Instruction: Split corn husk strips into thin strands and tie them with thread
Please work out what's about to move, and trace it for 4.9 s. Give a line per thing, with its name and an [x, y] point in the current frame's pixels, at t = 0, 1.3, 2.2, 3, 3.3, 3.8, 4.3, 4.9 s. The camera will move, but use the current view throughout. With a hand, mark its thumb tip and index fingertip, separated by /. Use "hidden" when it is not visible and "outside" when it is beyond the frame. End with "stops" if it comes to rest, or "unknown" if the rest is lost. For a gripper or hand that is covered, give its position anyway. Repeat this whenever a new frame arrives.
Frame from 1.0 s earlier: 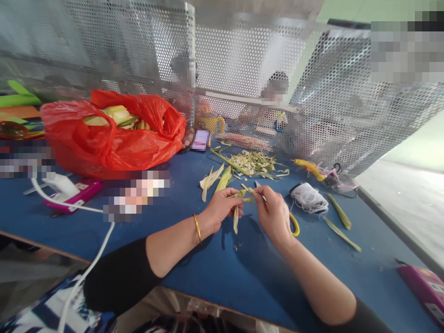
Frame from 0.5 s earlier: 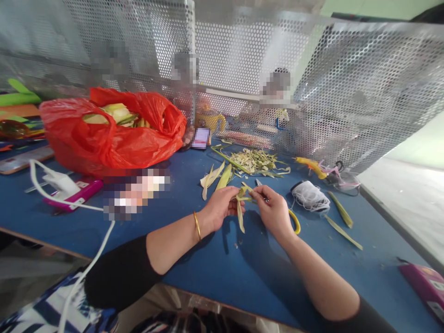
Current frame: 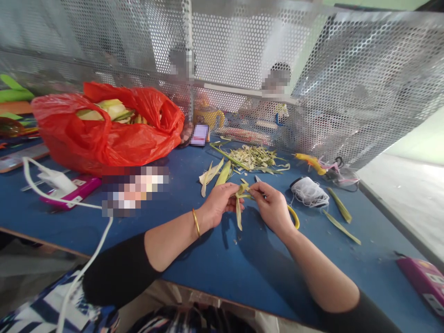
left hand: [241, 187]/[240, 192] [248, 191]/[249, 196] [246, 187]/[244, 193] [241, 191]/[242, 200] [241, 187]/[241, 194] [241, 189]/[242, 194] [238, 188]/[240, 196] [245, 194]/[244, 201]
right hand: [251, 191]/[249, 196] [248, 192]/[249, 195] [251, 188]/[253, 190] [253, 190]/[252, 191] [250, 192]/[251, 196] [250, 195]/[250, 200] [246, 194]/[243, 197] [241, 197]/[251, 200]

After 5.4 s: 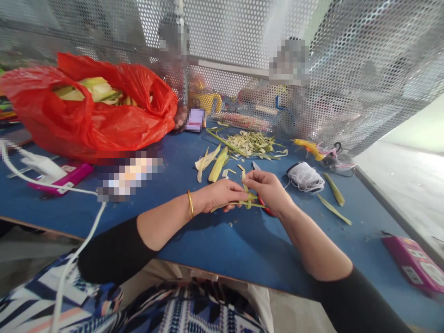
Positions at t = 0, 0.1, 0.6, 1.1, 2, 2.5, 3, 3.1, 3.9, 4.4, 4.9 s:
pale green corn husk strips: [247, 200] [249, 202] [249, 192] [246, 183] [236, 174] stops
left hand: [257, 199]/[243, 205] [261, 205]/[244, 210] [253, 195]/[248, 200] [252, 191]/[251, 192] [243, 178]/[245, 179] [244, 176]/[240, 179] [244, 167]/[242, 177] [243, 167]/[241, 174] [243, 164]/[243, 170] [242, 163]/[241, 170] [249, 175]/[239, 179]
right hand: [237, 177]/[246, 185] [242, 173]/[250, 182] [260, 165]/[261, 165] [243, 169]/[251, 180] [265, 160]/[267, 168] [233, 186]/[237, 193] [233, 201]/[239, 204] [230, 195]/[234, 201] [230, 190]/[232, 197] [225, 194]/[231, 205] [246, 169]/[252, 174]

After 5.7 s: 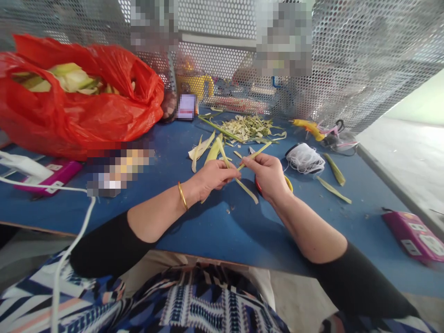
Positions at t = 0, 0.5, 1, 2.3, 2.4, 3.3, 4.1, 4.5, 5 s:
pale green corn husk strips: [237, 171] [237, 179] [241, 184] [240, 174] [238, 169] [232, 156] [230, 161] [229, 157] [235, 170]
left hand: [241, 175]/[237, 179] [245, 177]/[243, 189] [253, 189]/[238, 199] [248, 174]/[246, 181] [244, 163]/[245, 172] [237, 155]/[241, 153] [245, 158]/[236, 168] [234, 157]/[231, 160] [242, 176]/[237, 182]
right hand: [239, 159]/[240, 166] [238, 160]/[243, 166] [238, 163]/[248, 172] [247, 146]/[248, 160] [256, 141]/[256, 152] [223, 166]/[229, 185] [234, 172]/[226, 182] [241, 152]/[239, 164] [235, 157]/[240, 166]

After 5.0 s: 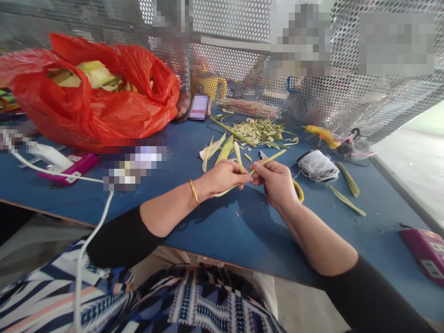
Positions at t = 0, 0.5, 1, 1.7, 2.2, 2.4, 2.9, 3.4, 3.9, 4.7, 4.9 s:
pale green corn husk strips: [248, 173] [248, 174] [245, 173] [249, 179] [248, 175] [246, 170] [243, 162] [238, 158] [259, 155] [243, 165] [244, 172]
left hand: [254, 180]/[249, 185] [253, 179]/[249, 184] [248, 188]/[245, 194] [262, 176]/[256, 191] [255, 177]/[254, 184] [252, 168]/[252, 177] [249, 162]/[253, 158] [242, 159]/[248, 158] [249, 152]/[253, 153] [256, 165]/[252, 171] [254, 168]/[248, 176]
right hand: [250, 160]/[253, 170] [256, 153]/[256, 166] [244, 169]/[244, 174] [265, 154]/[258, 163] [265, 143]/[264, 163] [288, 134]/[278, 152] [236, 179]/[243, 189] [245, 172]/[240, 175] [268, 156]/[264, 162] [251, 167]/[251, 175] [253, 168]/[255, 174]

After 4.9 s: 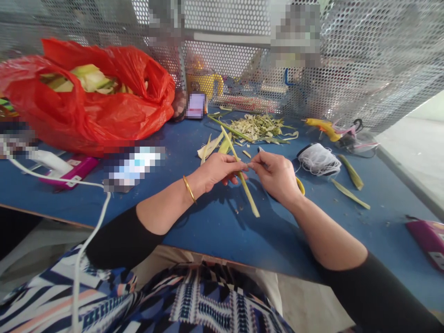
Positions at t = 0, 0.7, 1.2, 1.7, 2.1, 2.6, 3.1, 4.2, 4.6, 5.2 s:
pale green corn husk strips: [241, 168] [247, 190] [241, 168] [241, 165] [240, 163] [244, 162] [238, 160] [240, 161] [237, 161] [243, 165]
left hand: [251, 164]/[245, 172] [262, 190]/[254, 200] [242, 162]/[242, 170] [240, 162]/[243, 166] [251, 160]/[244, 164] [249, 163]/[249, 163] [238, 160]/[240, 157] [243, 159]/[240, 161] [242, 161]/[240, 160] [248, 167]/[239, 163]
right hand: [250, 164]/[252, 171] [243, 165]/[248, 172] [251, 163]/[248, 169] [248, 163]/[247, 173] [243, 167]/[240, 173] [248, 163]/[244, 169] [247, 164]/[243, 164] [248, 161]/[244, 166] [236, 167]/[239, 181] [246, 160]/[247, 170]

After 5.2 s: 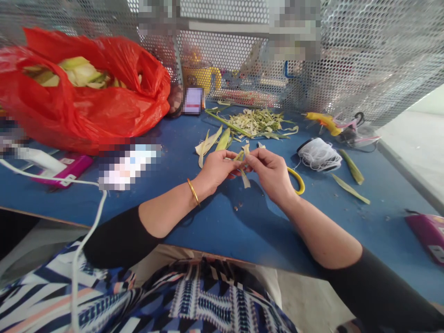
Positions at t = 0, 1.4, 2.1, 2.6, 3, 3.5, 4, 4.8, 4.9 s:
pale green corn husk strips: [242, 161] [244, 171] [253, 180] [253, 178] [249, 170] [238, 158] [236, 156] [235, 154] [233, 154]
left hand: [247, 163]/[239, 159] [243, 173]/[248, 175] [268, 177]/[249, 186] [266, 186]/[246, 191] [252, 174]/[242, 182] [252, 161]/[241, 165] [247, 158]/[237, 165] [241, 154]/[239, 159] [243, 151]/[239, 158]
right hand: [246, 156]/[246, 166] [241, 164]/[245, 166] [253, 156]/[256, 163] [252, 154]/[255, 161] [246, 148]/[255, 161] [245, 161]/[241, 164] [236, 172]/[235, 181] [247, 155]/[247, 150] [246, 156]/[247, 161]

